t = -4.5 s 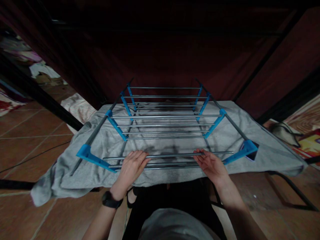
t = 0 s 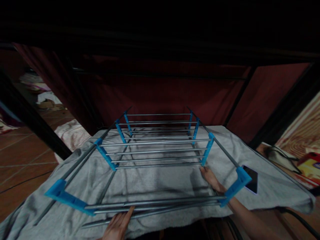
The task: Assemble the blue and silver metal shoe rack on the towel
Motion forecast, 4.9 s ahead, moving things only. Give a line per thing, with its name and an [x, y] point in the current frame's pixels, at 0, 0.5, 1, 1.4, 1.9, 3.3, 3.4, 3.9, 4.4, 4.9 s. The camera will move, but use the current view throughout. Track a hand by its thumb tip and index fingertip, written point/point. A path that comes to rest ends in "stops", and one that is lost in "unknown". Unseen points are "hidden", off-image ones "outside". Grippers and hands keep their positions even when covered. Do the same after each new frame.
silver metal rod: [150, 213] [154, 208] [153, 208] [151, 211] [151, 211] [164, 211] [164, 211] [163, 213] [163, 216] [163, 217]
left hand: [119, 225]/[132, 207] [120, 224]/[137, 203] [121, 221]/[138, 202] [126, 222]/[137, 210] [129, 222]/[139, 211] [125, 224]/[125, 215] [125, 224]/[124, 216] [97, 222]/[97, 216] [91, 228]/[90, 218] [89, 229]/[89, 219]
right hand: [201, 167]/[204, 171] [198, 164]/[203, 168] [202, 162]/[205, 166] [231, 189]/[230, 188] [202, 204]/[201, 205] [205, 201]/[205, 203] [205, 200]/[205, 203] [206, 203]/[205, 203] stops

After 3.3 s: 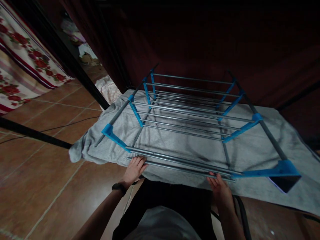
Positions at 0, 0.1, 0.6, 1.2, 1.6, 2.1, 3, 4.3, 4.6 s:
left hand: [147, 166]/[147, 160] [147, 165]/[147, 160] [129, 158]/[128, 154] [125, 159]/[124, 153] [124, 160]/[123, 154] [125, 163]/[127, 157] [159, 172]/[160, 167] [157, 166]/[155, 163] [157, 166]/[154, 164]

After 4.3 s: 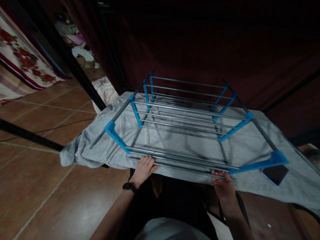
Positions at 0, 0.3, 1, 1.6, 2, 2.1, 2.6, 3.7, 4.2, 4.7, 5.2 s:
left hand: [158, 166]/[156, 163] [158, 166]/[155, 164] [153, 165]/[152, 162] [153, 164]/[152, 162] [153, 165]/[152, 162] [153, 164]/[152, 162] [152, 164]/[152, 161] [139, 162]/[142, 160] [145, 164]/[144, 163] stops

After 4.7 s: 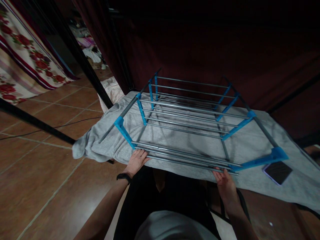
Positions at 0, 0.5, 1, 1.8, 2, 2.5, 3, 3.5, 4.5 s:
left hand: [150, 158]/[148, 157] [150, 158]/[148, 157] [149, 158]/[148, 156] [149, 157]/[148, 156] [149, 158]/[148, 155] [149, 158]/[148, 156] [149, 158]/[149, 156] [148, 158]/[150, 156] [161, 163]/[161, 161]

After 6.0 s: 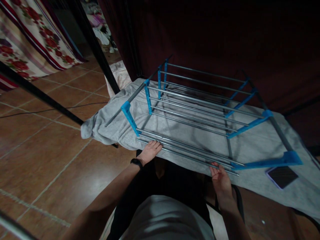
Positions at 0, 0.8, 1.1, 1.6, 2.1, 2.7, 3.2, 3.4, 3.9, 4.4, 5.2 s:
silver metal rod: [184, 155] [184, 156] [184, 156] [184, 156] [195, 165] [258, 165] [184, 159] [185, 162] [183, 158] [179, 154] [177, 153]
left hand: [159, 149]/[162, 147] [159, 149]/[161, 148] [159, 149]/[162, 147] [161, 151]/[161, 149] [164, 157]/[165, 155] [167, 159]/[169, 156] [161, 160]/[165, 159] [164, 165]/[169, 161] [163, 157]/[170, 154] [161, 151]/[164, 149] [159, 150]/[162, 148]
right hand: [219, 166]/[219, 165] [218, 166]/[219, 166] [219, 167]/[219, 167] [219, 168]/[219, 166] [202, 168]/[201, 165] [231, 165]/[226, 158] [183, 161]/[179, 155] [179, 162]/[174, 158] [185, 161]/[181, 158] [212, 168]/[210, 164] [225, 170]/[226, 168]

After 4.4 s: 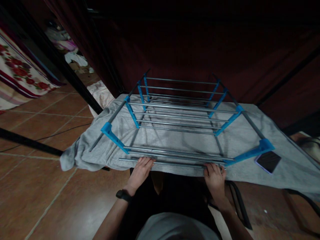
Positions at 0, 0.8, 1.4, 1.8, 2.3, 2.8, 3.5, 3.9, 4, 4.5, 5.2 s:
left hand: [153, 166]/[157, 162] [151, 165]/[155, 162] [146, 163]/[152, 159] [145, 163]/[152, 158] [146, 163]/[152, 157] [146, 163]/[151, 158] [147, 163]/[151, 158] [147, 163]/[151, 158] [147, 163]/[151, 158] [147, 163]/[151, 158] [146, 161]/[146, 157]
right hand: [207, 170]/[204, 166] [219, 169]/[220, 167] stops

